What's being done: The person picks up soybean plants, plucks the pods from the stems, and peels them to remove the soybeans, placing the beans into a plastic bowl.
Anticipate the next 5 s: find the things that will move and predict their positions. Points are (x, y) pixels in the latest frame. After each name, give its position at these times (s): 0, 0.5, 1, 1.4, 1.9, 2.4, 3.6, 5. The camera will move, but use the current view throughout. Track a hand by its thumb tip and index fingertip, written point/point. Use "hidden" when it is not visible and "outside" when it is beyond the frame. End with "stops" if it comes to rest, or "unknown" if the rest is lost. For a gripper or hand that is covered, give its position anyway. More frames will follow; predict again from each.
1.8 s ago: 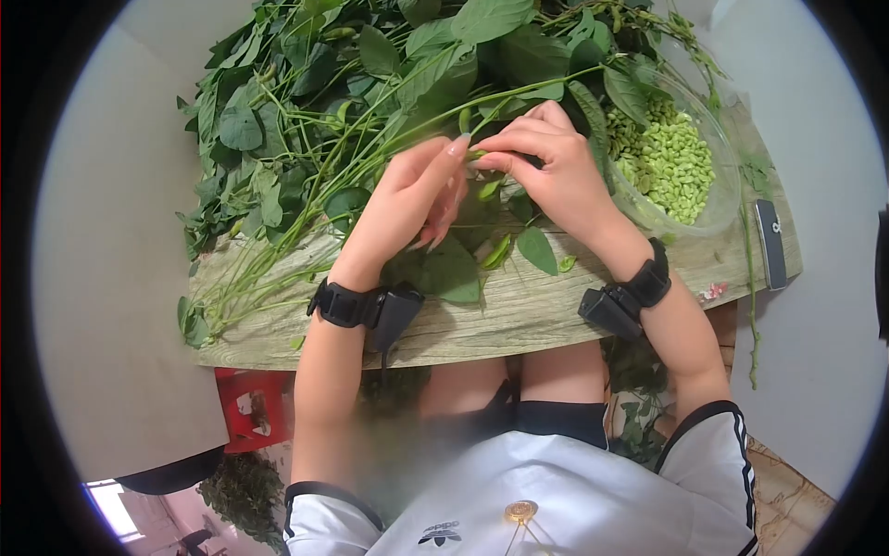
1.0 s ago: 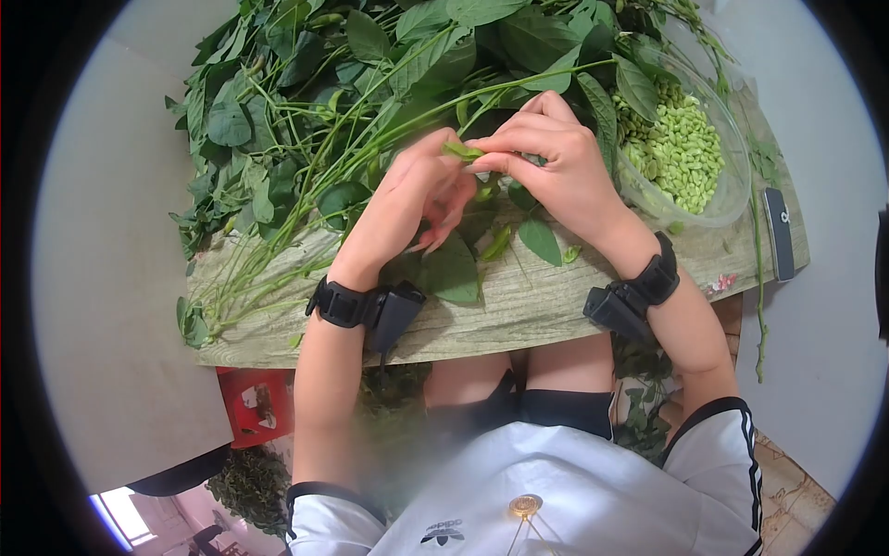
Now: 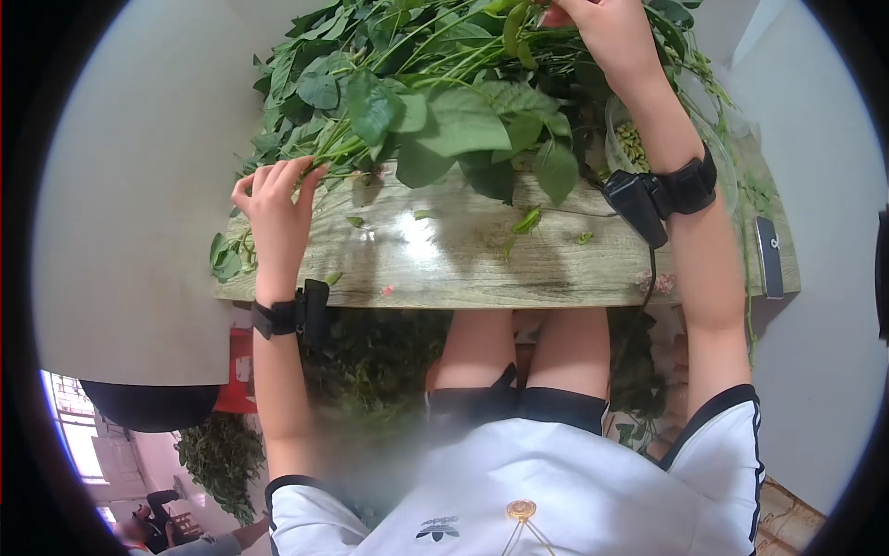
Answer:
leafy soybean plant: (403, 90) (396, 87) (411, 98) (400, 123) (396, 133) stops
green soybean pod: hidden hidden hidden (427, 82) (478, 122) (479, 132) (470, 127) (482, 147)
left hand: (317, 170)/(310, 161) (487, 89)/(461, 93) (461, 79)/(463, 80) (420, 92)/(420, 91) (466, 122)/(462, 110) (456, 112)/(463, 143) (458, 132)/(470, 144) (461, 145)/(485, 164)
right hand: outside (480, 21)/(475, 29) (483, 27)/(477, 21) (433, 73)/(435, 66) (487, 136)/(482, 116) (486, 149)/(479, 127) (489, 141)/(485, 137) (500, 137)/(499, 138)

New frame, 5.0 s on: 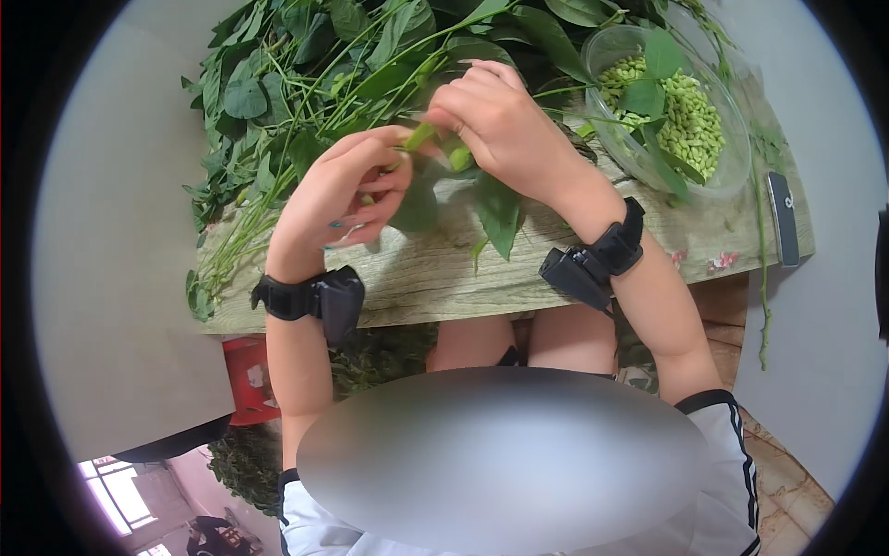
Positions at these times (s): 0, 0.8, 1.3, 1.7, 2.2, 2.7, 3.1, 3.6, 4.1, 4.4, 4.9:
leafy soybean plant: (347, 118) (347, 118) (363, 93) (315, 56) (167, 22) (158, 125) (146, 155) (189, 194) (237, 208) (257, 213) (284, 233)
green soybean pod: (420, 135) (435, 121) hidden hidden hidden hidden hidden hidden hidden hidden hidden
left hand: (392, 140)/(428, 156) (721, 45)/(717, 36) (286, 207)/(255, 153) (203, 123)/(217, 141) unknown
right hand: (442, 117)/(441, 118) (442, 108)/(449, 109) outside outside (484, 62)/(483, 8) outside (507, 54)/outside (368, 165)/(353, 139) (257, 214)/(253, 175) (208, 223)/(179, 202) (294, 238)/(272, 172)

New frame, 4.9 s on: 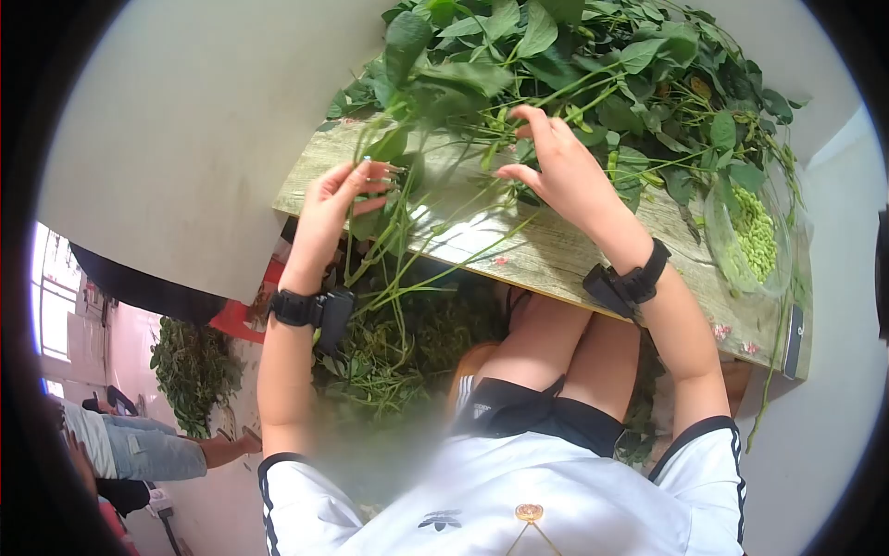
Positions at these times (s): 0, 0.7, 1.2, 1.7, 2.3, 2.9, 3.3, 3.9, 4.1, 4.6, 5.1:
leafy soybean plant: (451, 167) (426, 207) (417, 214) (414, 240) (434, 217) (441, 211) (436, 218) (436, 218) (436, 218) (436, 218) (438, 192)
thin leafy soybean branch: hidden (249, 160) (173, 219) (235, 339) (326, 420) hidden hidden hidden hidden hidden hidden
left hand: (363, 165)/(383, 166) (243, 169)/(266, 167) (167, 247)/(183, 247) (222, 399)/(235, 403) (316, 451)/(325, 450) (345, 304)/(330, 274) (331, 330)/(315, 295) (331, 337)/(315, 306) (328, 342)/(312, 311) (328, 350)/(317, 312) (485, 203)/(468, 159)
right hand: (503, 172)/(522, 113) (502, 199)/(498, 162) (504, 195)/(500, 164) (502, 193)/(499, 166) (502, 192)/(498, 165) (506, 190)/(503, 157) (525, 182)/(523, 158) (529, 183)/(525, 163) (529, 184)/(524, 165) (540, 180)/(536, 152) (498, 173)/(489, 166)

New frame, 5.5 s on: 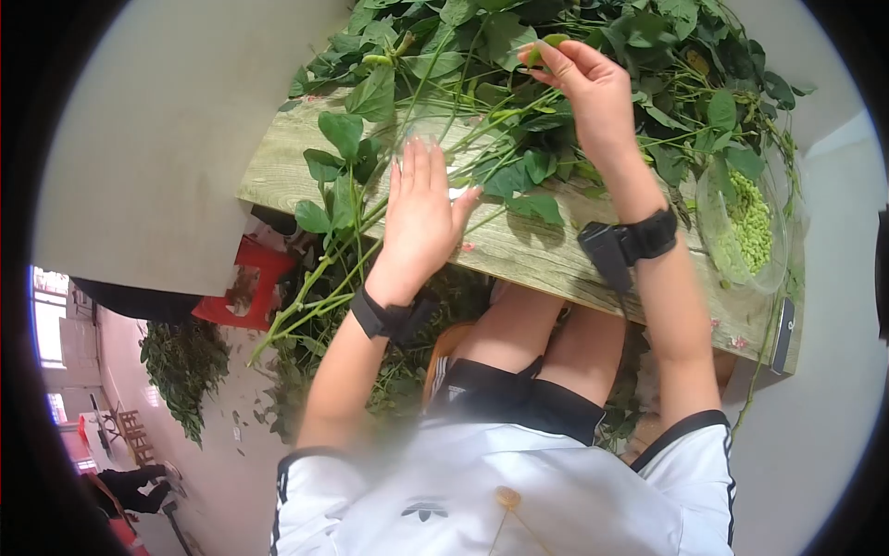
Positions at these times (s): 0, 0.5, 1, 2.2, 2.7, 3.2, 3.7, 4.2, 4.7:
leafy soybean plant: (410, 160) (454, 133) stops
green soybean pod: (545, 47) (694, 192) (722, 178) (682, 172) (681, 172) (676, 176) (677, 184) (675, 178) (685, 196)
left hand: (469, 188)/(429, 141) (671, 175)/(660, 226) (716, 179)/(694, 202) (681, 167)/(681, 192) (680, 171)/(679, 193) (673, 174)/(674, 193) (673, 188)/(672, 198) (669, 181)/(664, 193) (688, 205)/(669, 219)
right hand: (545, 47)/(529, 41) (687, 199)/(680, 177) (733, 178)/(728, 171) (698, 203)/(698, 188) (697, 204)/(696, 183) (691, 201)/(693, 192) (689, 195)/(685, 191) (678, 208)/(682, 190) (691, 221)/(690, 202)

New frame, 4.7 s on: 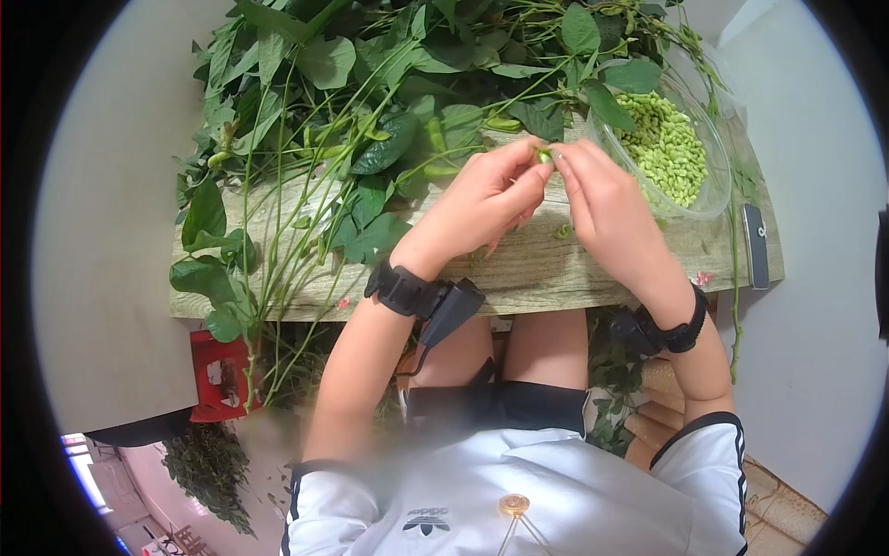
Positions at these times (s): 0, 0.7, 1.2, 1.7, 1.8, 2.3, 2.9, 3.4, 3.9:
green soybean pod: (545, 156) (606, 239) hidden hidden hidden hidden hidden hidden hidden
green soybean pod: hidden hidden hidden (447, 197) (447, 197) (441, 206) (487, 216) (546, 249) (615, 335)
left hand: (548, 167)/(534, 192) (610, 141)/(597, 167) (507, 173)/(494, 110) (327, 308)/(336, 276) (365, 304)/(377, 273) (432, 235)/(414, 216) (490, 231)/(484, 226) (444, 207)/(453, 171) (434, 192)/(444, 178)
right hand: (565, 181)/(555, 160) (620, 258)/(614, 233) (671, 369)/(673, 352) (537, 262)/(526, 212) (501, 216)/(503, 179) (452, 183)/(465, 196) (476, 185)/(489, 216) (525, 223)/(533, 239) (592, 299)/(593, 313)

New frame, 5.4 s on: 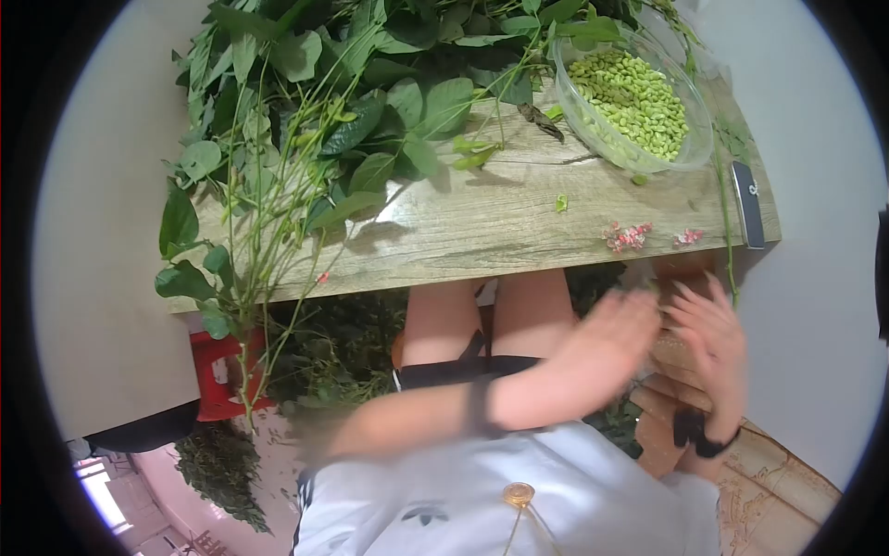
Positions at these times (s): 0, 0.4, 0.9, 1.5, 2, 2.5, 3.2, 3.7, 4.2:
leafy soybean plant: (285, 188) (285, 188) (285, 188) (285, 188) (285, 188) (285, 188) (265, 212) (231, 209) (177, 360)
green soybean pod: (472, 160) (472, 160) (486, 163) (501, 172) (711, 275) hidden hidden hidden hidden
long leafy soybean stem: hidden hidden hidden hidden hidden (472, 94) (381, 65) outside outside
left hand: (629, 357)/(650, 310) (477, 229)/(464, 196) (472, 178)/(455, 156) (460, 179)/(457, 144) (455, 161)/(448, 154) (302, 335)/(278, 307) (253, 287)/(249, 264) (241, 274)/(225, 255) (246, 333)/(211, 285)
right hand: (681, 327)/(676, 306) (652, 287)/(648, 278) (524, 194)/(517, 163) (512, 179)/(504, 164) (707, 281)/(695, 272) (568, 246)/(557, 204) (470, 44)/(442, 38) unknown

